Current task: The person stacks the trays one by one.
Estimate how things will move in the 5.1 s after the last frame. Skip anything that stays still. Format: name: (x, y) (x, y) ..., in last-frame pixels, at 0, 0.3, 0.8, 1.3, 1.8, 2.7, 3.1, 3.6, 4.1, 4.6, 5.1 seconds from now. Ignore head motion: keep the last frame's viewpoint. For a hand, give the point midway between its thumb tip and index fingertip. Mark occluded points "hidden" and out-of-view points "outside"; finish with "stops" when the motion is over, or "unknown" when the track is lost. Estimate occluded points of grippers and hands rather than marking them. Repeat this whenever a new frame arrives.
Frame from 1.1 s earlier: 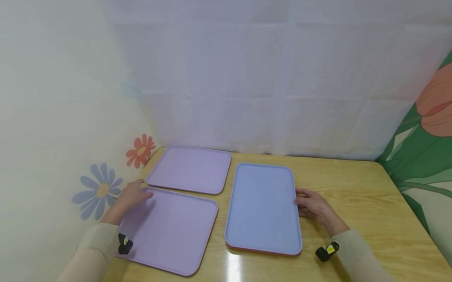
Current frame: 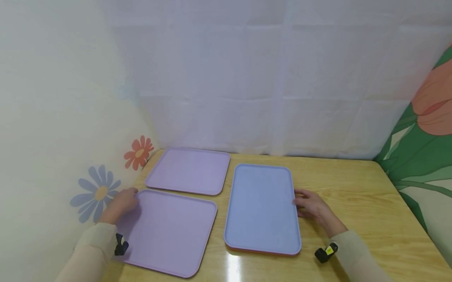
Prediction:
purple tray: (167, 231) (167, 230) (167, 228) (170, 215) (197, 198) (243, 179) (248, 180) (252, 179) (253, 181) (255, 190) (260, 199)
right hand: (278, 195) (277, 195) (277, 195) (278, 196) (285, 192) (270, 191) (272, 185) (273, 180) (274, 179) (278, 183) (280, 184)

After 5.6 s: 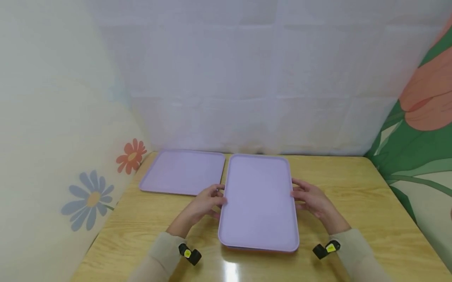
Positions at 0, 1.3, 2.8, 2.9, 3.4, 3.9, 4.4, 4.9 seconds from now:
left hand: (212, 192) (213, 192) (214, 196) (214, 196) (211, 195) (182, 179) (154, 175) (141, 173)

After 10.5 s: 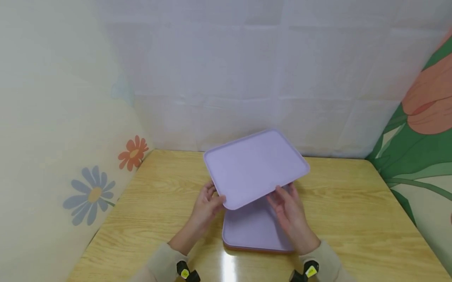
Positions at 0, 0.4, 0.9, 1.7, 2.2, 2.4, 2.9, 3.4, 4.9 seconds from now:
purple tray: (256, 168) (257, 170) (258, 177) (258, 193) (260, 200) (261, 199) (260, 198) (260, 198) hidden
left hand: (207, 189) (211, 192) (202, 183) (203, 176) (211, 183) stops
right hand: (265, 181) (268, 182) (274, 183) stops

